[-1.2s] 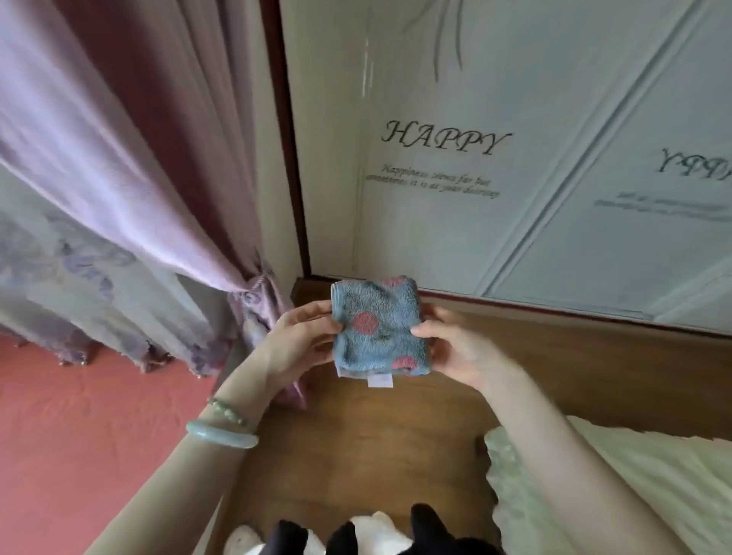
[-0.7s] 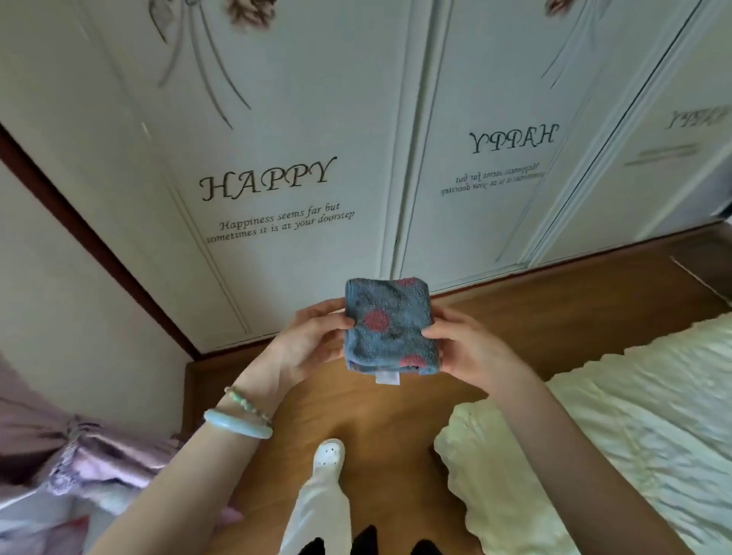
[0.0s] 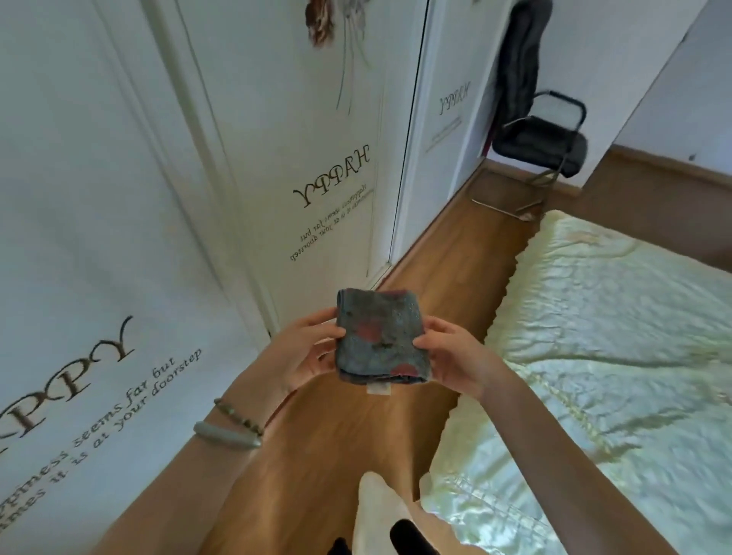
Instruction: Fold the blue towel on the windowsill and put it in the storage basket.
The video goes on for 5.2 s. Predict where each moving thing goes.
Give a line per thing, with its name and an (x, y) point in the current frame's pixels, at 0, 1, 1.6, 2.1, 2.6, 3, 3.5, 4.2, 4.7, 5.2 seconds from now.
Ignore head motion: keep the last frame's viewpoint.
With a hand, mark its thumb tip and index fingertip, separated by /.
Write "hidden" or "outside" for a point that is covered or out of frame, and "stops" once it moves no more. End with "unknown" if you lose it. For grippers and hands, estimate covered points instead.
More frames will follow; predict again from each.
folded blue towel with red spots: (381, 335) (481, 166) (537, 113) (584, 99) (602, 87) (623, 73) (671, 79) outside outside outside
left hand: (346, 334)/(356, 312) (461, 160)/(469, 156) (522, 110)/(529, 109) (569, 96)/(575, 94) (588, 84)/(595, 82) (612, 69)/(619, 69) (662, 74)/(669, 75) outside outside outside
right hand: (406, 341)/(395, 327) (497, 163)/(489, 169) (550, 111)/(547, 111) (596, 96)/(590, 101) (613, 84)/(608, 90) (630, 71)/(629, 79) (679, 81)/(679, 82) outside outside outside

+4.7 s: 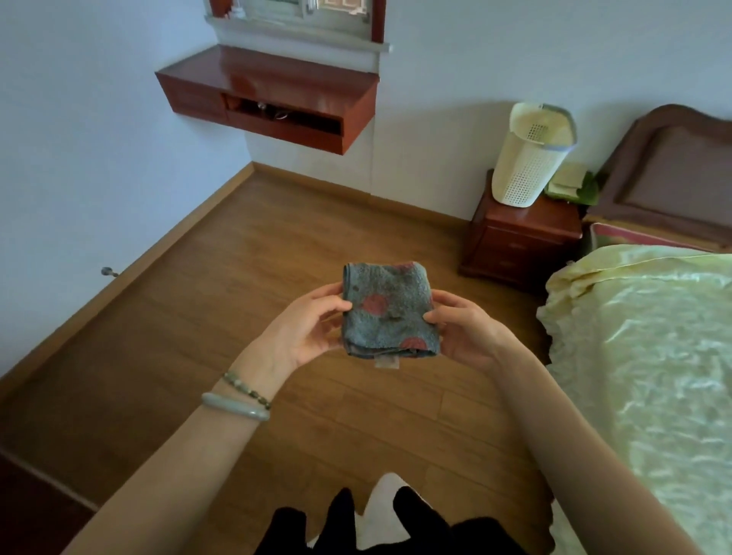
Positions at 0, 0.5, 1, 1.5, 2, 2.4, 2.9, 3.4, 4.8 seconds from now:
folded blue towel with red spots: (389, 309) (417, 186) (434, 127) (454, 81) (493, 72) (525, 70) (547, 90) (535, 144) (517, 180)
left hand: (349, 308)/(360, 287) (392, 182)/(401, 171) (414, 123)/(422, 117) (439, 77)/(449, 69) (480, 67)/(488, 63) (513, 65)/(520, 66) (543, 81)/(552, 84) (532, 137)/(539, 145) (513, 173)/(524, 179)
right hand: (421, 320)/(408, 298) (439, 190)/(430, 188) (450, 134)/(446, 125) (466, 80)/(464, 85) (502, 76)/(503, 74) (533, 67)/(533, 74) (549, 91)/(555, 99) (534, 144)/(540, 148) (511, 183)/(528, 186)

